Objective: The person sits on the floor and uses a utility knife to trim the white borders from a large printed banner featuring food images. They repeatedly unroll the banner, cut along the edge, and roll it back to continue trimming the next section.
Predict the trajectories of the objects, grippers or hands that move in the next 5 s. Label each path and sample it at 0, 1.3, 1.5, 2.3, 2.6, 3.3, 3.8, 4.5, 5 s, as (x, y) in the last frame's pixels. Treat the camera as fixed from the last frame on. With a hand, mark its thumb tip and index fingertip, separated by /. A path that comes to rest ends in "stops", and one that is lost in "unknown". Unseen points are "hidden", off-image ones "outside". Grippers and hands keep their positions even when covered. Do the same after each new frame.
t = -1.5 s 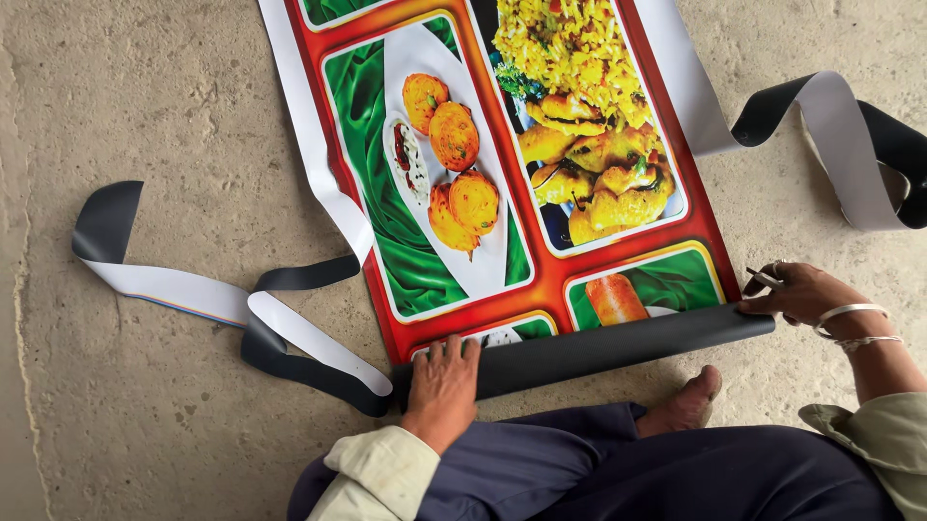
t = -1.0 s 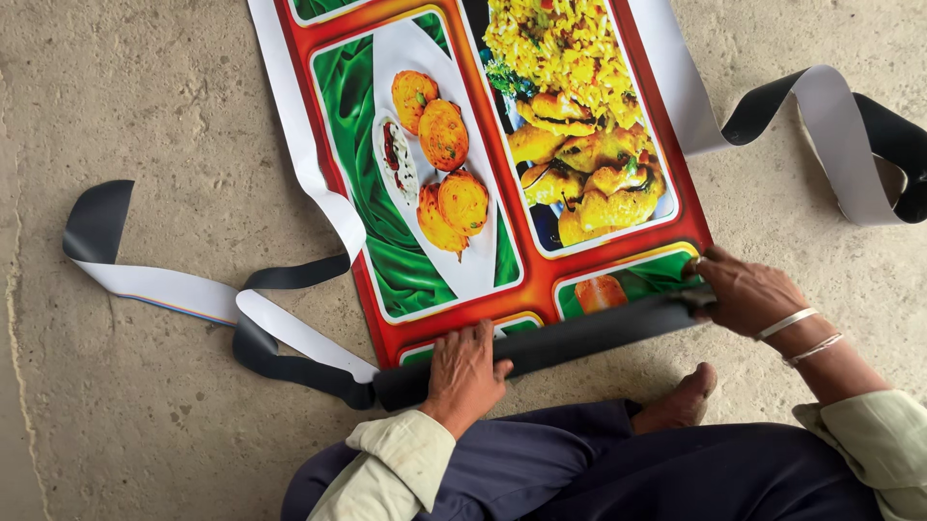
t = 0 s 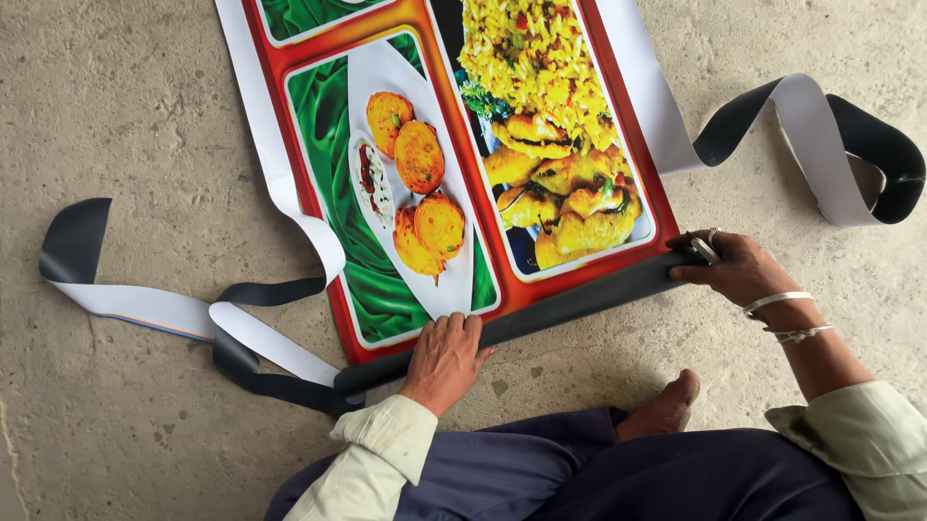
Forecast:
printed food banner: (463, 166) (443, 166) (435, 173) (433, 176) (435, 183) (432, 183) (435, 186) stops
utility knife: (704, 250) (630, 94) (628, 96) (625, 92) (626, 93) (631, 102) (636, 123) (643, 146) (650, 166)
left hand: (492, 351)/(472, 326) (592, 117)/(594, 72) (592, 113)/(602, 70) (593, 114)/(605, 71) (594, 112)/(608, 72) (594, 114)/(607, 68) (614, 130)/(607, 69) stops
right hand: (673, 276)/(672, 248) (632, 102)/(630, 80) (632, 106)/(627, 86) (628, 99)/(624, 81) (627, 98)/(621, 89) (633, 112)/(627, 101) (637, 133)/(632, 123) (641, 157)/(639, 147) (647, 177)/(645, 166)

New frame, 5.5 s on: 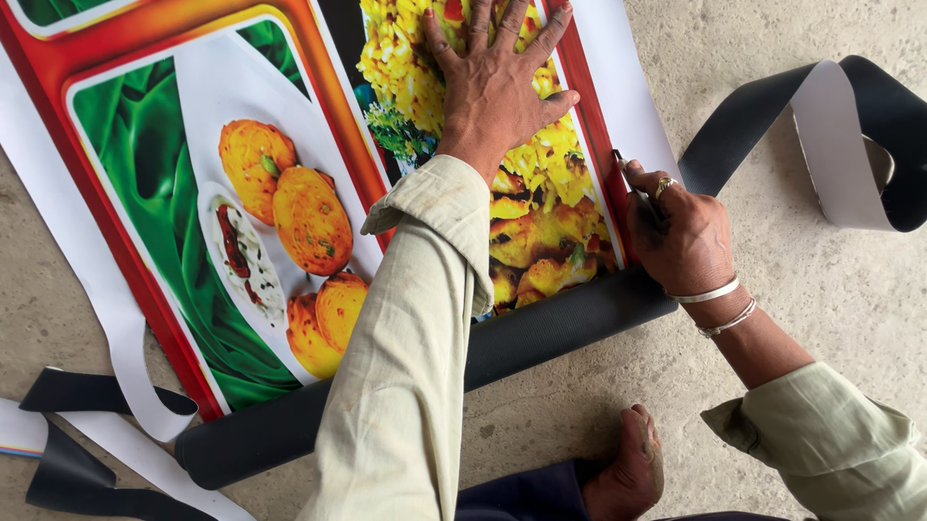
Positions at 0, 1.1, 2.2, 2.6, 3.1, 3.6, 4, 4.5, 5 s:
utility knife: (636, 185) (655, 250) (682, 199) (685, 131) (677, 109) (682, 105) (627, 128) (666, 81) (609, 75)
curled white and black border strip: (831, 127) (831, 127) (833, 131) (823, 104) (807, 83) (817, 83) (818, 116) (822, 93) (815, 107)
left hand: (574, 98)/(565, 5) (570, 92)/(563, 7) (618, 224)/(572, 102) (617, 233)/(571, 87) stops
right hand: (633, 201)/(628, 179) (654, 268)/(645, 241) (648, 223)/(682, 190) (679, 140)/(699, 134) (669, 130)/(707, 116) (649, 160)/(682, 130) (619, 155)/(652, 140) (629, 125)/(653, 76) (594, 96)/(631, 78)

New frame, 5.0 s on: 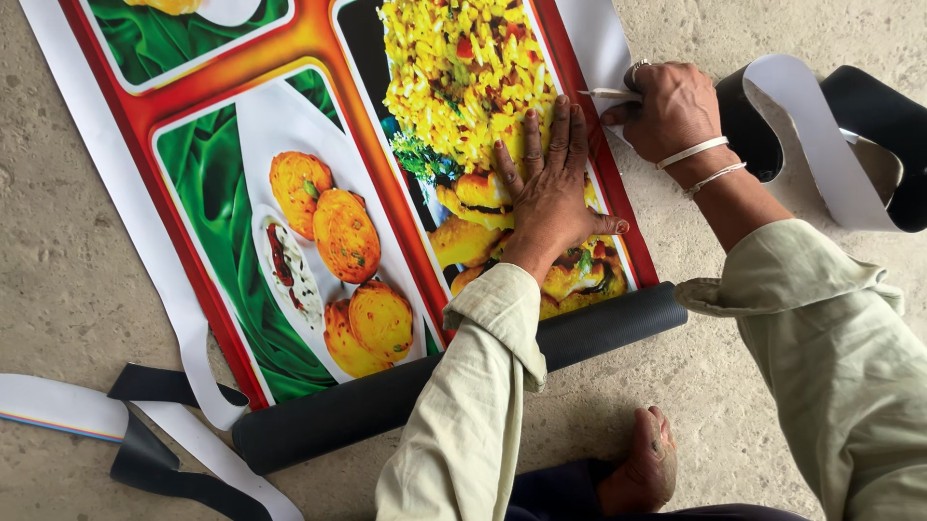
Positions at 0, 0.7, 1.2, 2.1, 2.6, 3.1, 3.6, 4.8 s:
printed food banner: (374, 195) (373, 196) (375, 200) (375, 203) (380, 196) (381, 192) (378, 191) (455, 150)
utility knife: (611, 95) (629, 116) (616, 136) (620, 149) (683, 72) (671, 10) hidden (657, 278)
curled white and black border strip: (804, 116) (807, 123) (807, 123) (807, 123) (805, 124) (794, 104) (766, 108) (766, 108)
left hand: (625, 236)/(574, 107) (544, 149)/(584, 90) (553, 143)/(588, 86) (562, 146)/(589, 83) (539, 132)/(555, 66) (560, 139)/(550, 64) (577, 151)/(552, 62) (469, 377)/(472, 342)
right hand: (598, 115)/(632, 98) (638, 146)/(634, 97) (628, 156)/(612, 118) (622, 168)/(609, 136) (642, 98)/(688, 83) (645, 34)/(679, 20) unknown

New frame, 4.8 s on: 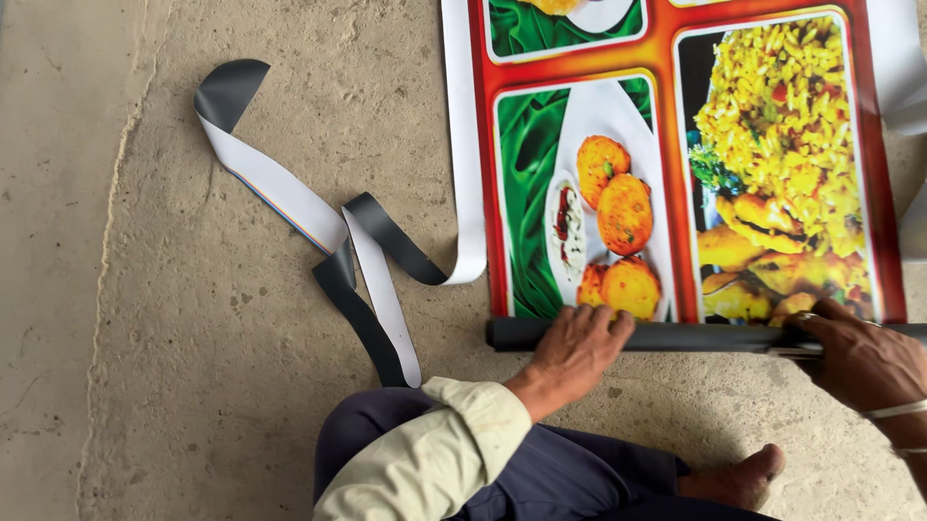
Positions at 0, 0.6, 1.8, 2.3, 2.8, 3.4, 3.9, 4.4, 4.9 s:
printed food banner: (678, 166) (708, 190) (669, 173) (661, 191) (668, 157) (700, 182) (701, 199) (666, 192) (649, 193)
utility knife: (794, 350) (877, 370) outside (889, 345) (769, 310) (795, 359) (626, 219) (513, 127) (511, 123)
left hand: (600, 344)/(620, 317) (526, 303)/(489, 281) (525, 362)/(490, 349) (534, 396)/(526, 328) (544, 327)/(551, 277) (584, 381)/(597, 349) (498, 157)/(495, 112) (494, 133)/(495, 85) (499, 133)/(502, 91)
right hand: (792, 354)/(789, 319) (849, 366)/(854, 327) (923, 329)/outside (845, 364)/(883, 354) (743, 327)/(750, 290) (795, 376)/(797, 354) (627, 241)/(630, 212) (512, 135)/(507, 112) (512, 135)/(507, 113)

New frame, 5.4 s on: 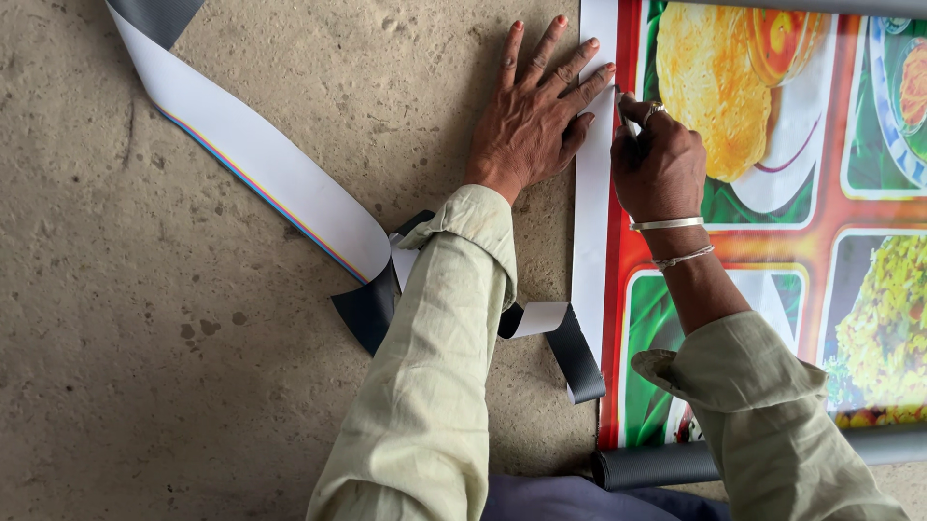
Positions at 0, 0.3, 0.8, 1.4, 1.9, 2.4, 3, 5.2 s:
printed food banner: (782, 239) (785, 240) (783, 243) (782, 248) (780, 251) (776, 252) (781, 259) (771, 273)
utility knife: (627, 116) (625, 121) (624, 145) (622, 172) (619, 198) (618, 215) (618, 271) (612, 400)
left hand: (584, 116)/(609, 66) (587, 118)/(608, 63) (592, 118)/(607, 62) (594, 116)/(608, 61) (592, 116)/(605, 60) (591, 117)/(606, 61) (588, 115)/(605, 58) (585, 114)/(570, 100)
right hand: (625, 132)/(623, 103) (625, 136)/(621, 105) (621, 161)/(621, 132) (617, 185)/(618, 158) (615, 216)/(615, 192) (613, 233)/(615, 209) (611, 278)/(613, 253) (603, 411)/(609, 379)

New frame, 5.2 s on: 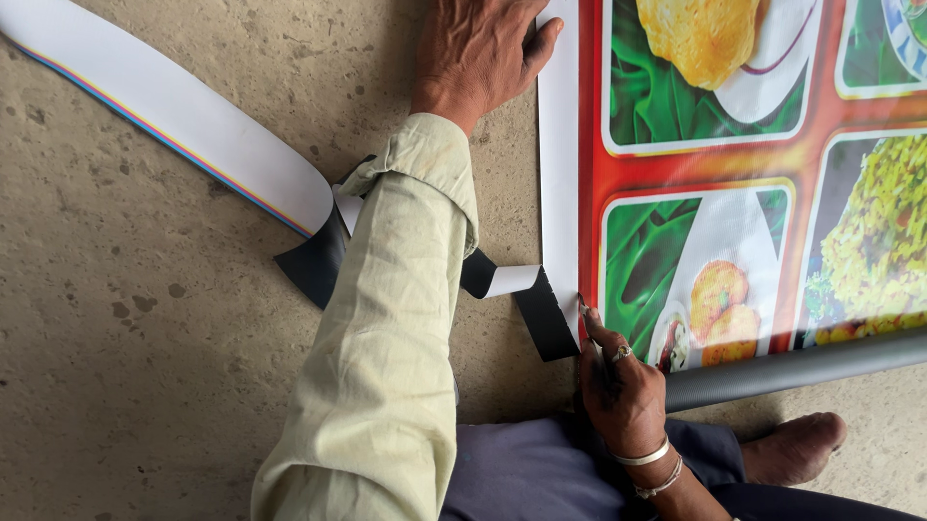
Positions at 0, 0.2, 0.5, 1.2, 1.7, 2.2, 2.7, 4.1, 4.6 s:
printed food banner: (760, 188) (758, 195) (756, 199) (786, 199) (777, 214) (776, 213) (773, 213) (794, 200) (788, 205)
utility knife: (594, 336) (593, 338) (592, 355) (639, 234) (627, 234) (629, 237) (624, 236) (600, 175) (600, 167)
white and black border strip with colored line: (330, 217) (330, 217) (330, 217) (330, 217) (332, 235) (333, 241) (338, 240) (210, 126) (153, 122)
left hand: (552, 17)/(534, 0) (551, 17)/(532, 1) (550, 22)/(533, 1) (604, 222)/(551, 172) (524, 354)/(526, 355) (483, 335)/(476, 335) (405, 308)/(391, 312) outside (350, 90)/(336, 36)
right hand: (585, 347)/(589, 314) (585, 353)/(588, 322) (587, 373)/(588, 340) (603, 256)/(643, 231) (588, 254)/(634, 226) (590, 255)/(633, 227) (587, 256)/(630, 226) (592, 168)/(598, 103) (594, 161)/(597, 103)

